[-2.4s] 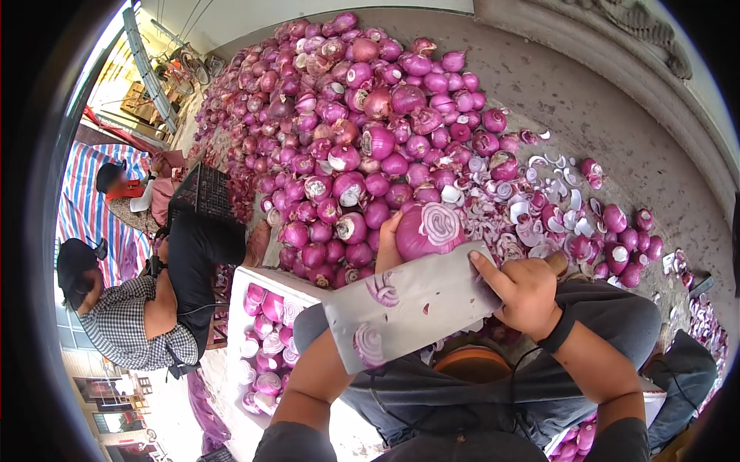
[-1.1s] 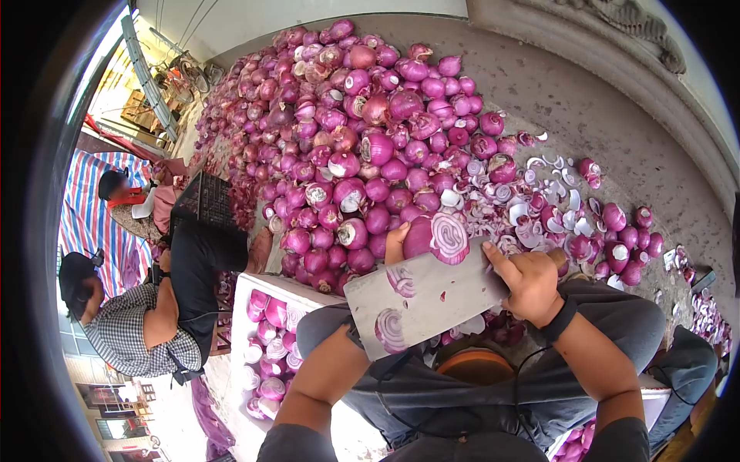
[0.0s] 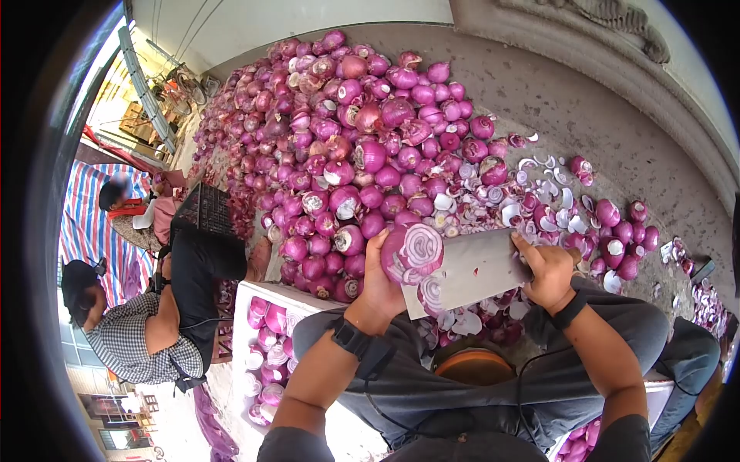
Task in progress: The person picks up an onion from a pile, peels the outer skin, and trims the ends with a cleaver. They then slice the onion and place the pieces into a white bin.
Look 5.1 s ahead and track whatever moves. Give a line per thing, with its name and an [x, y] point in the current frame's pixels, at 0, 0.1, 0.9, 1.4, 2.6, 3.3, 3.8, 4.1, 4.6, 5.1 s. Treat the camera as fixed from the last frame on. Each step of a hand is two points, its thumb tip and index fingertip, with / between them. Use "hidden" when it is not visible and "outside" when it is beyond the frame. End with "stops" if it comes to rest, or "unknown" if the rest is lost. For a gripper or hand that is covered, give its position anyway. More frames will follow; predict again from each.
steel cleaver with wooden handle: [472, 269] [472, 270] [417, 296] [480, 238] [486, 165] [456, 167] [490, 167] [494, 165] [477, 174] [476, 167]
large red onion: [412, 253] [410, 252] [442, 247] [439, 276] [422, 247] [411, 240] [422, 244] [436, 253] [448, 250] [442, 247]
left hand: [380, 228]/[426, 231] [383, 228]/[430, 231] [401, 229]/[448, 243] [402, 240]/[459, 250] [380, 222]/[443, 222] [370, 219]/[429, 216] [377, 219]/[424, 213] [414, 251]/[436, 231] [418, 228]/[446, 220] [421, 241]/[446, 226]
right hand: [527, 272]/[516, 235] [522, 273]/[510, 236] [487, 287]/[477, 247] [522, 271]/[520, 240] [485, 237]/[487, 227] [458, 255]/[468, 228] [491, 236]/[492, 222] [494, 240]/[498, 224] [486, 251]/[491, 229] [482, 252]/[490, 229]

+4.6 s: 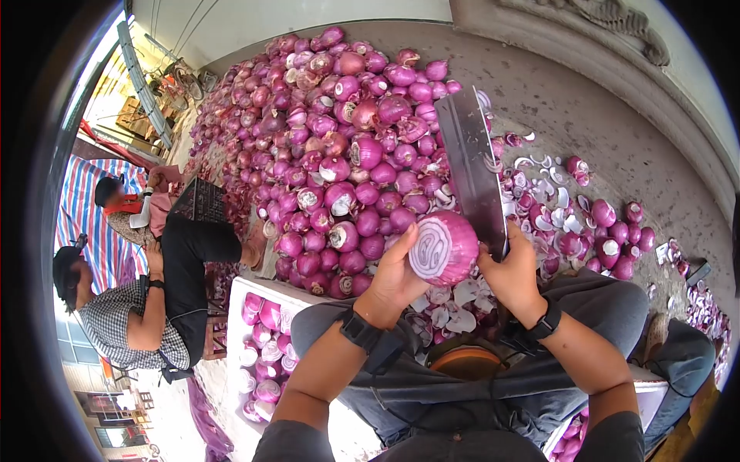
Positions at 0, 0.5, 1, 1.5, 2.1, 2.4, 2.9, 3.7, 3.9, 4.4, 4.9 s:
steel cleaver with wooden handle: [473, 171] [472, 164] [455, 169] [396, 289] [389, 302] [391, 301] [440, 272] [467, 283] [453, 275] [414, 286] [433, 282]
large red onion: [443, 247] [437, 243] [423, 242] [420, 228] [422, 230] [417, 233] [410, 230] [430, 244] [424, 227] [427, 243] [429, 260]
left hand: [413, 224]/[441, 217] [416, 237]/[441, 222] [392, 219]/[434, 225] [372, 232]/[421, 221] [383, 216]/[438, 217] [377, 217]/[431, 218] [374, 214]/[428, 216] [436, 274]/[427, 219] [435, 266]/[407, 212] unknown
right hand: [481, 249]/[486, 226] [477, 249]/[485, 226] [488, 244]/[490, 225] [480, 297]/[461, 263] [473, 299]/[456, 261] [472, 295]/[455, 257] [504, 265]/[495, 230] [514, 270]/[513, 233] [511, 276]/[507, 235] [486, 287]/[480, 244] [498, 275]/[489, 239]

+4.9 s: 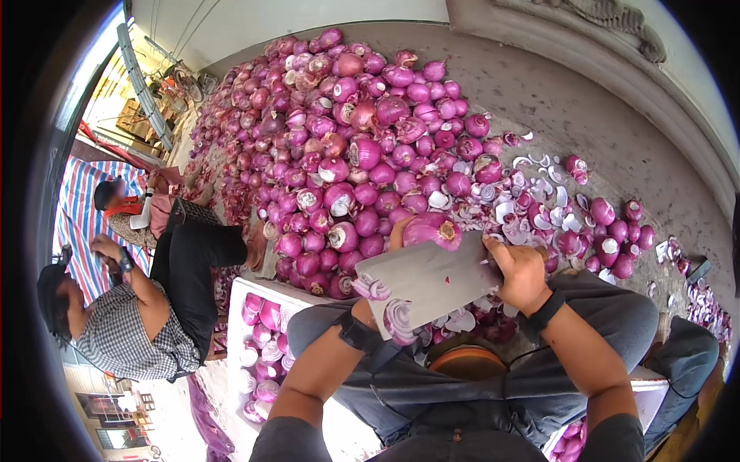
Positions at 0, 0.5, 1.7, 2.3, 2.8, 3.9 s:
steel cleaver with wooden handle: [430, 281] [489, 214] [384, 302] [408, 289] [462, 270] [416, 292]
large red onion: [427, 259] [437, 272] [403, 226] [405, 229] [433, 249] [427, 248]
right hand: [495, 273]/[486, 238] [530, 246]/[532, 225] [471, 299]/[453, 261] [476, 281]/[470, 245] [511, 268]/[506, 238] [480, 281]/[477, 246]

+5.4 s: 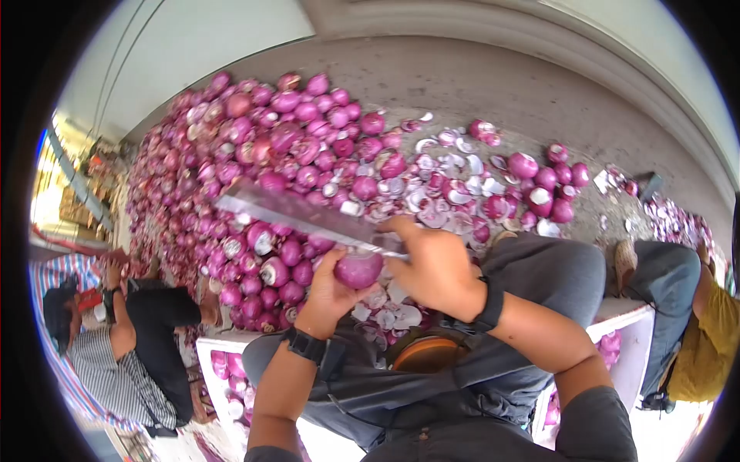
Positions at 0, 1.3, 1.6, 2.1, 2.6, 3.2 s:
steel cleaver with wooden handle: [314, 218] [531, 89] [540, 91] [444, 118] [246, 279] [385, 208]
large red onion: [358, 267] [518, 189] [542, 163] [506, 140] stops
left hand: [341, 250]/[355, 244] [537, 162]/[539, 174] [542, 146]/[542, 157] [441, 191]/[449, 193] [310, 255]/[319, 252] [312, 267]/[320, 267]
right hand: [395, 256]/[387, 228] [542, 142]/[545, 127] [549, 139]/[552, 128] [473, 173]/[476, 145] [316, 286]/[312, 265] [387, 249]/[392, 240]

